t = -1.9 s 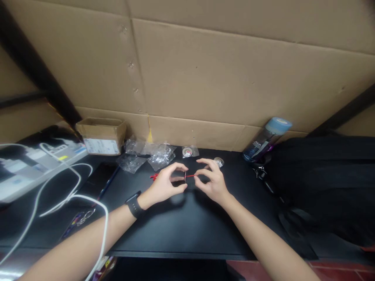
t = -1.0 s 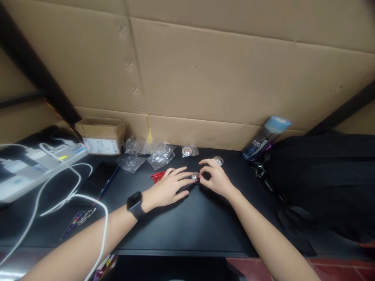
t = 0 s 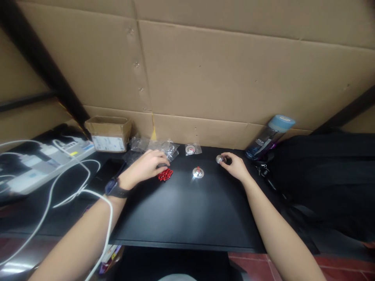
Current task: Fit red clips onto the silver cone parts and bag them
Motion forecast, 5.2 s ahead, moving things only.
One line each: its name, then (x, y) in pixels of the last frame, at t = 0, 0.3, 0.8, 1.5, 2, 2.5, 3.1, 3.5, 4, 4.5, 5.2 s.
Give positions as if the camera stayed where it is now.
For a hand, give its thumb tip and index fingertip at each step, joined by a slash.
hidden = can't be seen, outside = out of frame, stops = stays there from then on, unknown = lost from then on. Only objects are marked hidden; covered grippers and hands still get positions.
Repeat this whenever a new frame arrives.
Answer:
silver cone part: (220, 159) (220, 159) (220, 158) (211, 160) (196, 172) (193, 173) (192, 173) (193, 171) (195, 173) (193, 174) (210, 170)
red clip: hidden hidden (171, 172) (181, 166) (192, 172) (190, 174) (190, 175) (190, 176) (190, 176) (196, 175) (213, 169)
left hand: (167, 167)/(169, 167) (173, 171)/(171, 172) (172, 172)/(169, 175) (181, 165)/(179, 168) (190, 175)/(193, 174) (190, 174)/(190, 177) (188, 174)/(190, 175) (193, 176)/(190, 161) (195, 184)/(195, 168) (192, 183)/(196, 170) (161, 156)/(163, 154)
right hand: (221, 162)/(220, 156) (221, 162)/(220, 156) (221, 160)/(220, 155) (211, 162)/(214, 158) (198, 179)/(200, 167) (193, 183)/(196, 171) (193, 183)/(195, 171) (194, 181)/(196, 171) (197, 175)/(195, 175) (203, 173)/(201, 173) (214, 168)/(216, 169)

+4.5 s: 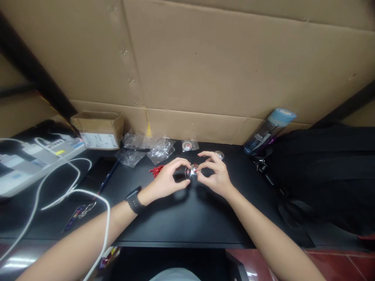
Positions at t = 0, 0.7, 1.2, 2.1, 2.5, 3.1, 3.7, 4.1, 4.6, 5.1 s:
silver cone part: (195, 169) (195, 169) (195, 169) (196, 172) (197, 171) (196, 162) (192, 166) (191, 166) (200, 162) (203, 159)
silver cone part: (188, 173) (207, 167) (205, 169) (205, 169) (204, 169) (198, 162) (194, 165) (194, 165) (202, 161) (205, 160)
red clip: (193, 173) (211, 166) (209, 167) (208, 167) (207, 166) (201, 161) (197, 165) (197, 165) (205, 161) (208, 161)
clear plastic bag: (161, 151) (161, 151) (161, 151) (161, 151) (161, 151) (161, 151) (161, 151) (161, 151) (161, 151) (168, 145)
left hand: (188, 181)/(192, 168) (156, 154)/(159, 151) (165, 162)/(167, 156) (189, 170)/(196, 166) (195, 168)/(195, 170) (192, 161)/(193, 163) (189, 164)/(191, 166) (188, 164)/(191, 166) (182, 165)/(182, 159) (179, 163)/(178, 150)
right hand: (199, 171)/(198, 171) (212, 165)/(213, 166) (209, 167)/(210, 169) (209, 168)/(208, 169) (207, 168)/(205, 168) (202, 162)/(200, 161) (196, 167)/(194, 158) (191, 175)/(192, 159) (200, 167)/(198, 155) (203, 165)/(201, 154)

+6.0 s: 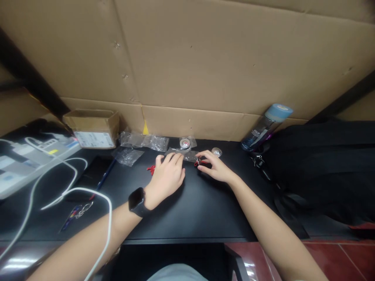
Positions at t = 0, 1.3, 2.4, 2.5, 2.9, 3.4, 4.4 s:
silver cone part: (199, 162) (194, 172) (198, 177) (198, 176) (196, 176) (194, 178) (194, 180)
clear plastic bag: (183, 155) (189, 177) (185, 186) (184, 187) (182, 191) (181, 190) (194, 199)
left hand: (183, 167)/(185, 157) (187, 181)/(191, 171) (187, 176)/(189, 175) (187, 176)/(189, 176) (188, 179)/(188, 178) (190, 177)/(189, 176) (186, 184)/(183, 183)
right hand: (199, 166)/(195, 157) (196, 180)/(193, 169) (198, 184)/(192, 175) (197, 184)/(192, 175) (197, 185)/(193, 176) (196, 185)/(192, 175) (197, 184)/(190, 179)

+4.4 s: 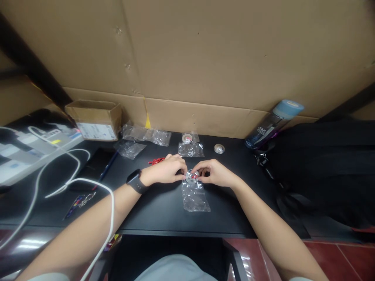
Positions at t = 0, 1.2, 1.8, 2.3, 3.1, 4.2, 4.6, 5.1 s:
silver cone part: (196, 176) (193, 183) (187, 184) (183, 188) (182, 190) (190, 171) (197, 167) (193, 171)
clear plastic bag: (195, 194) (187, 200) (180, 196) (179, 194) (182, 186) (191, 165) (197, 162) (192, 164)
left hand: (187, 179)/(185, 178) (186, 174)/(187, 175) (186, 171)/(189, 169) (187, 167)/(189, 164) (184, 162)/(186, 158) (186, 166)/(190, 150) (192, 163)/(192, 152) (189, 164)/(189, 152)
right hand: (199, 180)/(191, 174) (200, 182)/(187, 185) (195, 183)/(186, 179) (196, 185)/(181, 176) (196, 187)/(183, 170) (200, 166)/(200, 153) (207, 162)/(207, 148) (202, 162)/(202, 152)

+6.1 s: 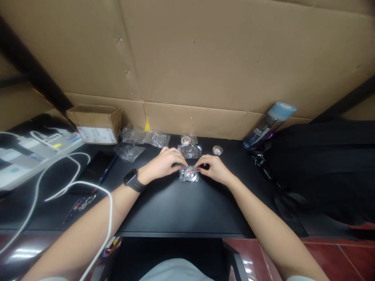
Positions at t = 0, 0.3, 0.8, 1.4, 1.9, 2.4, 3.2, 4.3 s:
silver cone part: (190, 173) (190, 174) (190, 174) (190, 174) (187, 174) (186, 175) (184, 176) (183, 177)
clear plastic bag: (189, 173) (188, 174) (189, 174) (190, 174) (185, 175) (184, 175) (182, 176) (181, 177)
left hand: (184, 169)/(188, 168) (182, 171)/(186, 174) (189, 180)/(185, 174) (187, 182)/(184, 174) (182, 171)/(182, 170) (163, 151)/(163, 152) (157, 151)/(159, 153) (159, 152)/(159, 153)
right hand: (198, 169)/(193, 168) (199, 178)/(192, 175) (193, 181)/(194, 179) (193, 185)/(195, 178) (190, 184)/(195, 179) (189, 183)/(192, 178) (191, 184)/(184, 174) (188, 185)/(179, 174)

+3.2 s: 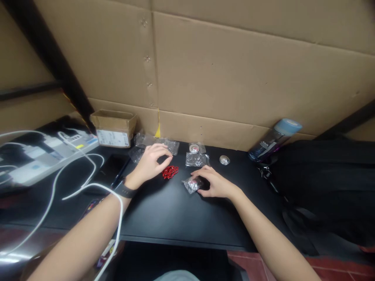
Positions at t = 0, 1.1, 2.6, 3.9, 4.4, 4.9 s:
clear plastic bag: (192, 184) (190, 185) (188, 145) stops
silver cone part: (224, 160) (224, 160) (224, 160) (209, 168) (201, 178) (198, 179)
left hand: (170, 157)/(171, 159) (171, 158)/(171, 159) (172, 171)/(175, 168) (174, 168)/(176, 168) (176, 174)/(176, 175) (183, 179)/(181, 179)
right hand: (200, 192)/(194, 182) (197, 193)/(188, 182) (217, 151)/(211, 147) (212, 174)/(207, 165) (202, 186)/(196, 178) (201, 187)/(195, 177)

